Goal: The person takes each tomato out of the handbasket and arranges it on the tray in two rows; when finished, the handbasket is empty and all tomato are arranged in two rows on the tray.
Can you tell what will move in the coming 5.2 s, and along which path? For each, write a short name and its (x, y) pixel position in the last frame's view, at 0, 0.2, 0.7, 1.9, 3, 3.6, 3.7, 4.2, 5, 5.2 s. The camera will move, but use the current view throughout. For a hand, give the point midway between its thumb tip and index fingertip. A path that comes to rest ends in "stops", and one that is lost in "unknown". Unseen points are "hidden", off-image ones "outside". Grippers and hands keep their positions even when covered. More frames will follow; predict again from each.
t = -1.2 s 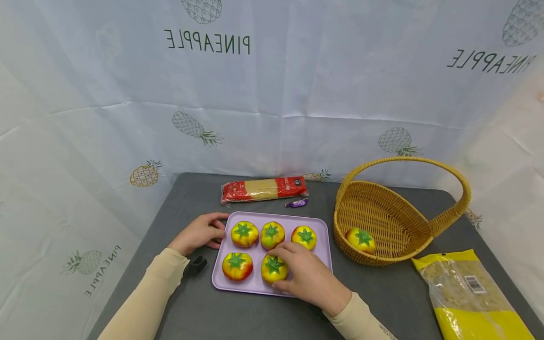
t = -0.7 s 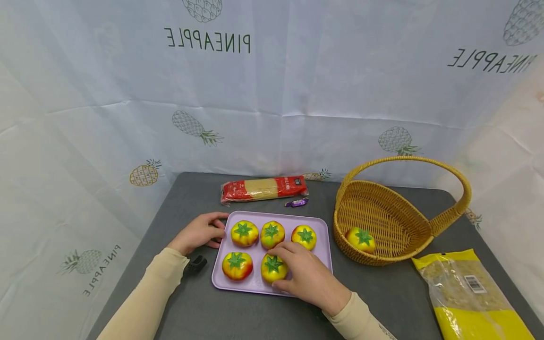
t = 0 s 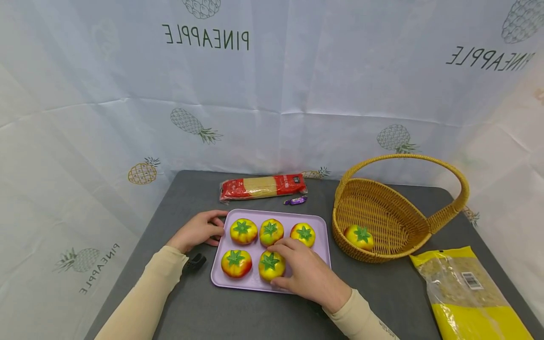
yellow-red tomato with green top: (360, 238) (360, 238) (360, 238) (360, 238) (360, 238) (360, 235) (361, 235) (363, 232) (358, 227) (347, 233)
right hand: (268, 271) (270, 270) (270, 269) (312, 248) (362, 234) (359, 236) (359, 236) (363, 232) (356, 228) (345, 236)

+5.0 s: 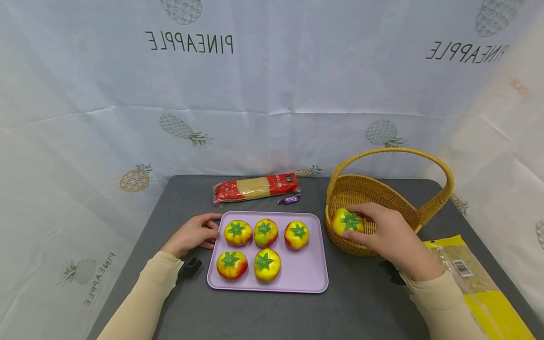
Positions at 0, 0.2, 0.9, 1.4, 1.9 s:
yellow-red tomato with green top: (348, 223) (337, 230) (309, 257) (303, 264) (302, 265)
right hand: (347, 224) (337, 232) (307, 260) (301, 269) (299, 270)

